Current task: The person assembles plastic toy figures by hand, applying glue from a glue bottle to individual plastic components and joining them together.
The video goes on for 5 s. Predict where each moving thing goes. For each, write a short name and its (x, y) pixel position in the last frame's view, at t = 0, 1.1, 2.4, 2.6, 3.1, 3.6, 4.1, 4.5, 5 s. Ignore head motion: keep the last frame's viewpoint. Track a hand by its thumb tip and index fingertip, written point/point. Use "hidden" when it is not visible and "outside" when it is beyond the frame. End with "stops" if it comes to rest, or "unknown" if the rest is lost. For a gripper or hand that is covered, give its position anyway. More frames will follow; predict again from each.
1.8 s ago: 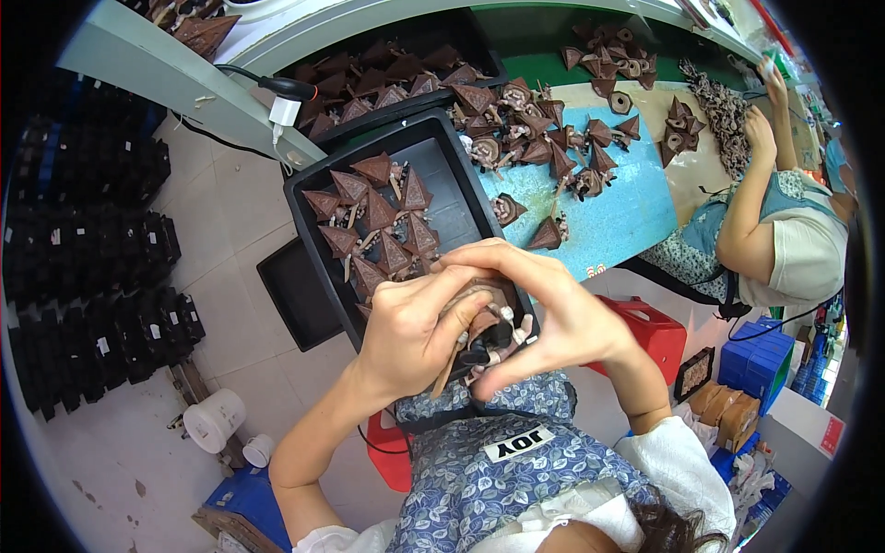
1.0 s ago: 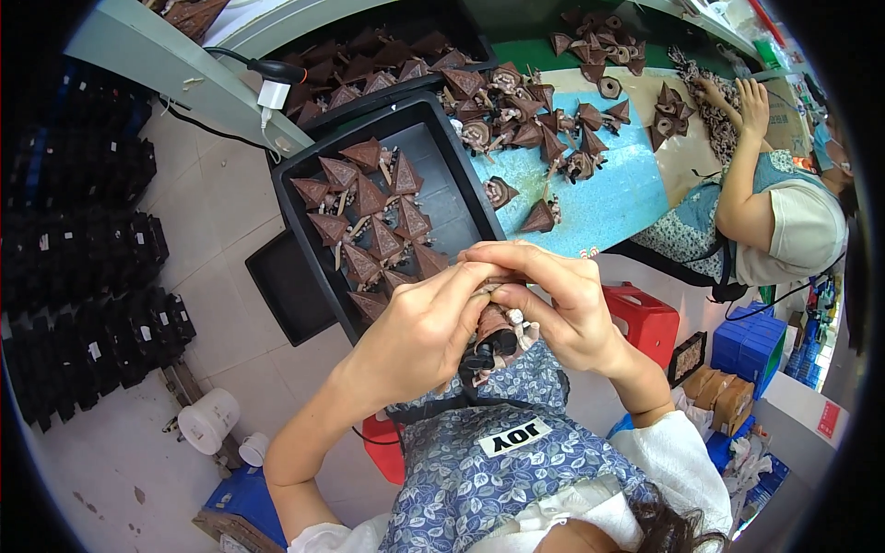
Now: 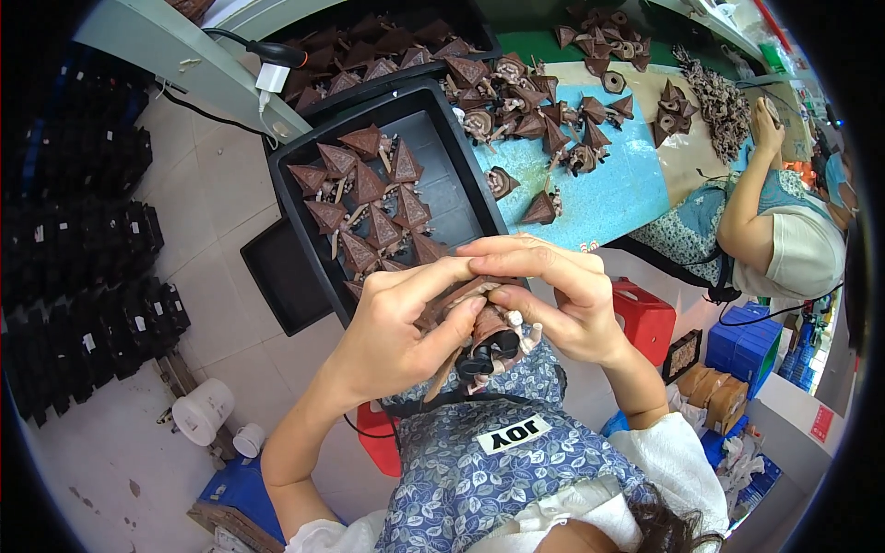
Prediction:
brown pyramid-head toy figure: (483, 321) (458, 232) (425, 141) stops
brown pyramid-head toy figure: (542, 207) (542, 207) (530, 239) (527, 236) (503, 255) (502, 255) (515, 279) (535, 291) (523, 273)
left hand: (471, 306)/(483, 268) (440, 231)/(446, 205) (536, 250)/(552, 197) (515, 199)/(501, 178) (480, 203)/(498, 220) (494, 211)/(507, 219) (508, 209)/(512, 223) (535, 230)/(558, 270) (519, 213)/(545, 241)
right hand: (496, 297)/(481, 264) (478, 251)/(473, 250) (570, 246)/(568, 224) (567, 242)/(547, 237) (532, 288)/(555, 254) (521, 287)/(543, 260) (563, 254)/(559, 249) (568, 278)/(573, 251) (560, 249)/(560, 223)

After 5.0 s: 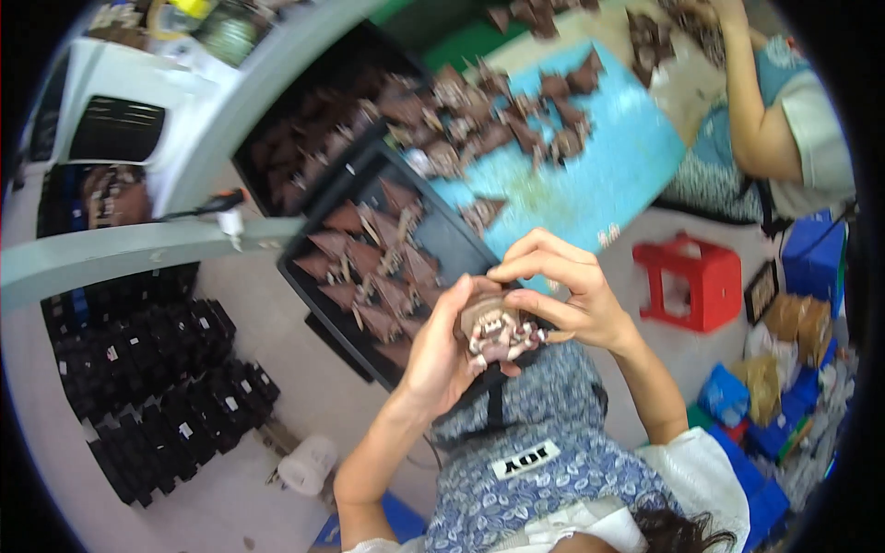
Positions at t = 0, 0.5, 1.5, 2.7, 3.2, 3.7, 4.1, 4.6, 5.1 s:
brown pyramid-head toy figure: (492, 326) (349, 345) (335, 402) (373, 412) (381, 413) (385, 407) (377, 375) (360, 367) (342, 354)
white glue bottle with nozzle: hidden hidden (412, 355) (454, 363) (466, 361) (478, 350) (436, 158) (235, 61) hidden
left hand: (459, 278)/(505, 289) (307, 315)/(331, 319) (292, 353)/(320, 363) (325, 379)/(370, 372) (334, 380)/(376, 373) (338, 372)/(377, 367) (336, 347)/(359, 322) (320, 342)/(329, 317) (308, 335)/(348, 312)
right hand: (512, 301)/(502, 275) (209, 101)/(205, 52) (400, 406)/(407, 323) (433, 414)/(454, 323) (448, 409)/(457, 324) (452, 391)/(478, 304) (428, 170)/(414, 131) (231, 86)/(234, 53) (234, 199)/(232, 132)

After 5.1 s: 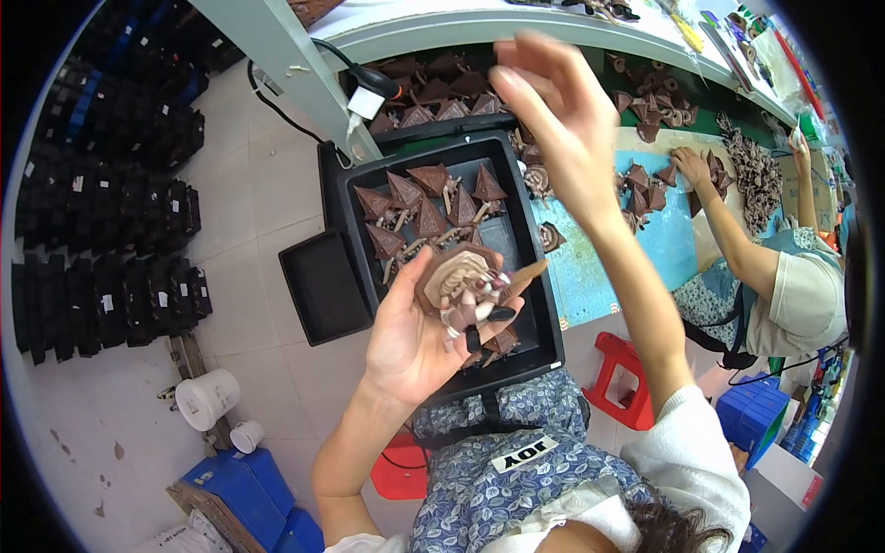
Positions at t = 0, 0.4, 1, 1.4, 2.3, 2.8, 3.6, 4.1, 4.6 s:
brown pyramid-head toy figure: (465, 286) (525, 279) (601, 301) (600, 311) (590, 335) (595, 346) (578, 346) (572, 339) (512, 279)
left hand: (422, 252)/(486, 251) (482, 240)/(548, 238) (559, 263)/(607, 271) (561, 278)/(605, 286) (571, 291)/(598, 315) (575, 314)/(600, 332) (546, 316)/(587, 324) (535, 298)/(583, 311) (512, 257)/(511, 245)
right hand: (495, 85)/(521, 41) (599, 270)/(585, 201) (605, 340)/(619, 272) (609, 341)/(613, 287) (578, 371)/(587, 307) (589, 384)/(591, 322) (572, 383)/(573, 323) (565, 375)/(587, 294) (523, 293)/(531, 280)

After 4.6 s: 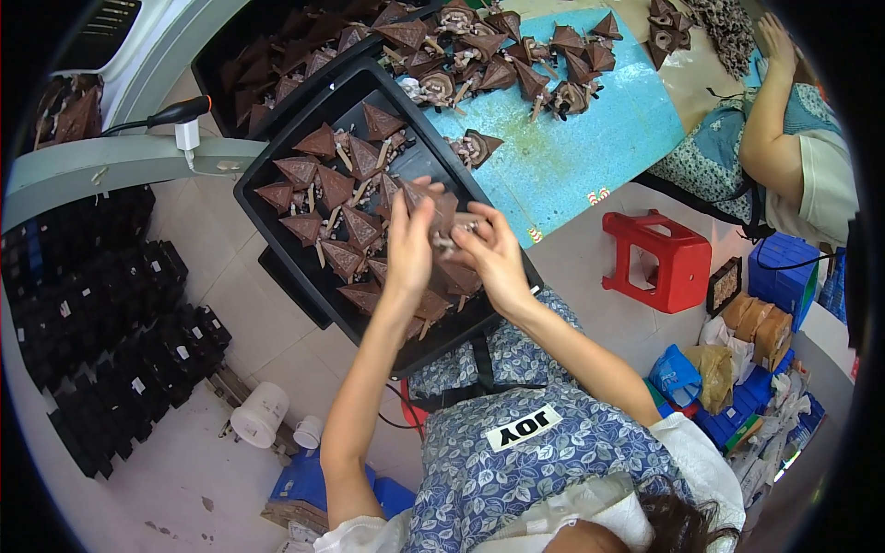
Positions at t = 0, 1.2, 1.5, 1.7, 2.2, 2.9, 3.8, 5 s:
brown pyramid-head toy figure: (440, 217) (412, 171) (417, 157) (423, 143) stops
brown pyramid-head toy figure: (474, 148) (473, 152) (507, 144) (482, 186) (512, 207) (423, 194) hidden (452, 174)
brown pyramid-head toy figure: (570, 97) (570, 97) (570, 97) (570, 97) (570, 97) (570, 97) (546, 140) (521, 215)
left hand: (423, 195)/(424, 178) (428, 176)/(418, 151) (458, 165)/(430, 138) (447, 149)/(472, 156) (448, 169)/(501, 179) (386, 165)/(411, 172) (466, 169)/(457, 158) (476, 184)/(513, 193)
right hand: (457, 228)/(469, 205) (478, 149)/(513, 145) (496, 166)/(523, 118) (535, 235)/(572, 176) (510, 261)/(532, 214) (506, 247)/(526, 220) (542, 145)/(543, 140) (516, 246)/(536, 220)

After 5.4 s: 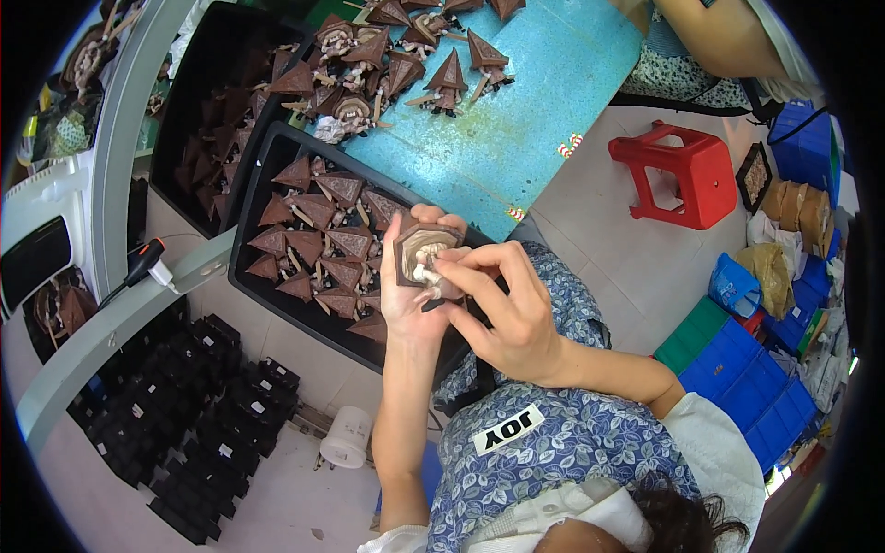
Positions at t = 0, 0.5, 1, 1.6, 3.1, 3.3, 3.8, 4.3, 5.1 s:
brown pyramid-head toy figure: (429, 259) (434, 233) (416, 233) stops
brown pyramid-head toy figure: (487, 58) (487, 58) (489, 67) (478, 246) (449, 270) (396, 292) (316, 249) (296, 184) (294, 326)
left hand: (389, 213)/(415, 220) (439, 234)/(405, 217) (414, 227)/(390, 220) (385, 204)/(449, 179) (461, 249)/(443, 244) (390, 283)/(408, 267) (388, 279)/(399, 255) (316, 166)/(268, 168) (367, 284)/(403, 259)
right hand: (457, 303)/(452, 264) (458, 252)/(467, 244) (491, 90)/(503, 67) (476, 255)/(471, 254) (494, 134)/(500, 126) (492, 166)/(490, 160) (481, 240)/(477, 235) (496, 216)/(493, 214) (424, 298)/(429, 265)

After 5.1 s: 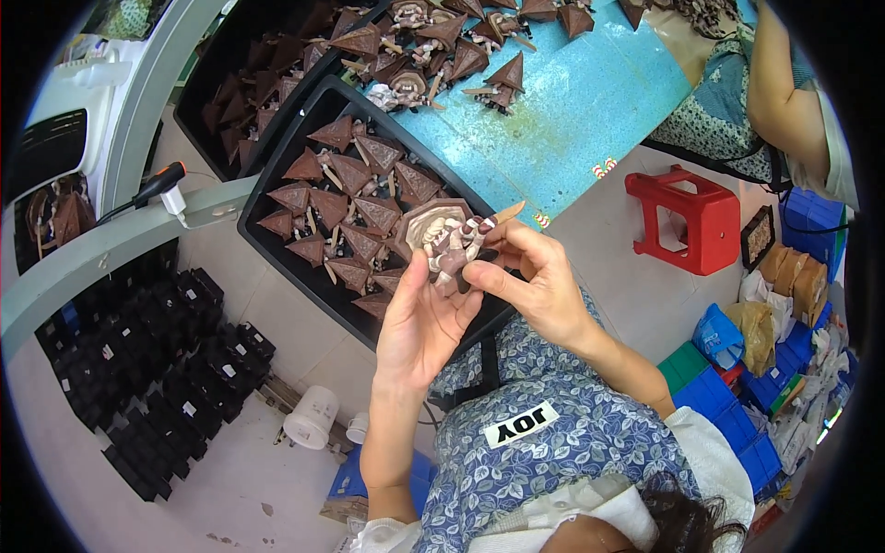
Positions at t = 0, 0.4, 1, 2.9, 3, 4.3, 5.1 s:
brown pyramid-head toy figure: (442, 241) (452, 256) (450, 265) (470, 280) (469, 281) (353, 288) (45, 147)
left hand: (405, 252)/(446, 235) (381, 242)/(465, 236) (411, 242)/(478, 248) (422, 245)/(480, 244) (423, 245)/(479, 247) (320, 293)/(347, 267) (280, 307)/(282, 283)
right hand: (468, 275)/(471, 246) (478, 270)/(468, 258) (498, 255)/(479, 247) (494, 309)/(500, 277) (494, 311)/(499, 278) (391, 305)/(379, 277) unknown

